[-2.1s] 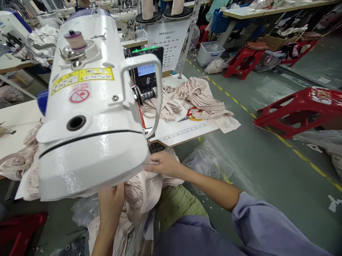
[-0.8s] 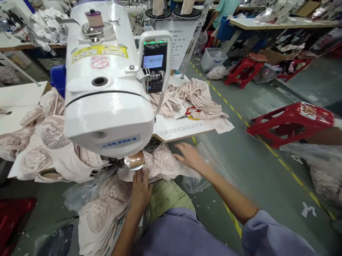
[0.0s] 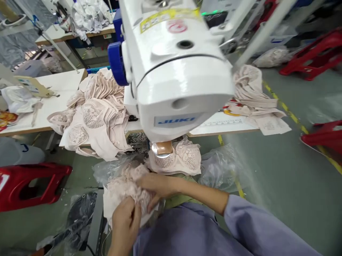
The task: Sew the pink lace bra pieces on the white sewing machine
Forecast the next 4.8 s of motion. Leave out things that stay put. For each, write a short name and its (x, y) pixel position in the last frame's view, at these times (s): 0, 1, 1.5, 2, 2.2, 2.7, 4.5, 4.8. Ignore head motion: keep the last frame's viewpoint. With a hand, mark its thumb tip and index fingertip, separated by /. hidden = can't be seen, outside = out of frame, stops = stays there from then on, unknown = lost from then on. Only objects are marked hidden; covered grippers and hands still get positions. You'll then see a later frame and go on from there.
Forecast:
pink lace bra: (127, 192) (221, 168) (195, 145) (193, 147) (193, 150) (208, 154) hidden (183, 143)
left hand: (133, 200)/(129, 213) (181, 165)/(176, 176) (151, 145)/(144, 156) (151, 143)/(147, 153) (148, 144)/(141, 153) (146, 143)/(142, 145) unknown
right hand: (147, 213)/(142, 189) (184, 166)/(185, 169) (170, 142)/(180, 146) (174, 145)/(169, 143) (183, 173)/(170, 167) (201, 162)/(200, 169) unknown

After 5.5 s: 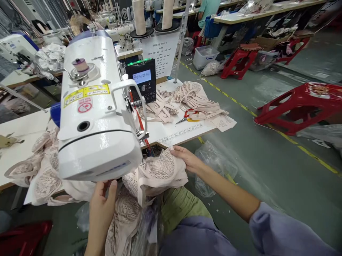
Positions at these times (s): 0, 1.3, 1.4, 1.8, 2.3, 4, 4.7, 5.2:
pink lace bra: (152, 176) (152, 183) (151, 183) (150, 181) (149, 182) (163, 164) stops
pink lace bra: (123, 222) (123, 222) (123, 222) (123, 222) (123, 222) (161, 243) (164, 198) (177, 212)
right hand: (171, 152)/(169, 152) (139, 169)/(153, 167) (143, 169)/(155, 169) (152, 169)/(162, 173) (161, 170)/(167, 176) outside (166, 204)/(160, 194) unknown

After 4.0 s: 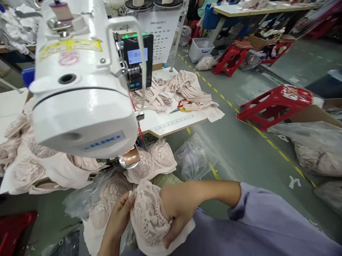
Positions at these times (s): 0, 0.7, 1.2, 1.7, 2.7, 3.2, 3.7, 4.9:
pink lace bra: (152, 217) (159, 173) (172, 186) (186, 200) (140, 163) (147, 163) (162, 153) (146, 149)
left hand: (133, 194)/(138, 196) (140, 172)/(139, 183) unknown
right hand: (168, 254)/(164, 238) (157, 184)/(151, 176) unknown

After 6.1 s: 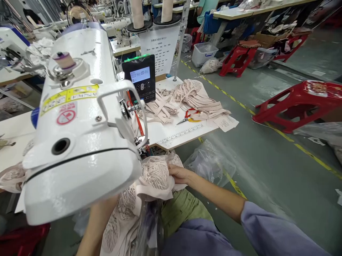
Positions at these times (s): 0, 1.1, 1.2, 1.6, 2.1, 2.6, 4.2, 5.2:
pink lace bra: (155, 179) (150, 197) (149, 194) (149, 193) (151, 187) (149, 190) (159, 182) (159, 182)
pink lace bra: (119, 220) (119, 220) (119, 220) (119, 220) (119, 220) (119, 220) outside (168, 225)
left hand: (119, 178)/(115, 187) (129, 182)/(129, 192) (124, 180)/(124, 189) (121, 180)/(123, 184) (158, 205)/(137, 190) (135, 210)/(132, 194) (128, 249)/(129, 251) (149, 197)/(144, 211)
right hand: (163, 175)/(154, 169) (141, 181)/(155, 181) unknown

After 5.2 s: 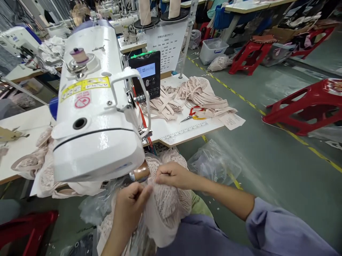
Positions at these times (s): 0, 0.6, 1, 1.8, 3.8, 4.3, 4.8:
pink lace bra: (166, 205) (150, 180) (152, 180) (169, 188) (153, 172) (153, 171) (156, 170)
left hand: (150, 186)/(145, 199) (129, 172)/(127, 179) (126, 172)/(118, 189) (160, 209)/(159, 194) unknown
right hand: (153, 181)/(159, 184) (142, 163)/(151, 164) (160, 190)/(155, 182) (184, 195)/(185, 202) (143, 165)/(148, 161) (144, 165)/(148, 160) (153, 160)/(148, 151)

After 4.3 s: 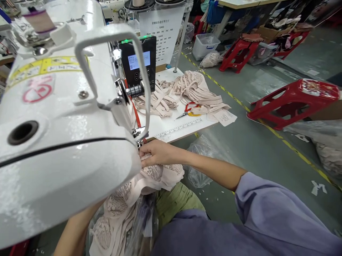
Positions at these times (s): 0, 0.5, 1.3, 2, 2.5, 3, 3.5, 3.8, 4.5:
pink lace bra: (150, 178) (150, 174) (152, 173) (146, 187) (146, 185) (146, 180) (148, 186) (156, 172) (156, 175)
pink lace bra: (111, 225) (111, 225) (111, 225) (111, 225) (111, 225) (111, 225) (111, 225) (111, 225) (97, 242)
right hand: (138, 168)/(143, 162) (148, 161)/(142, 151) (174, 153)/(171, 152) (136, 173)/(152, 170) (137, 171)/(150, 168) (149, 169)/(159, 172) (166, 172)/(172, 176) (189, 154)/(198, 158) (166, 158)/(165, 158)

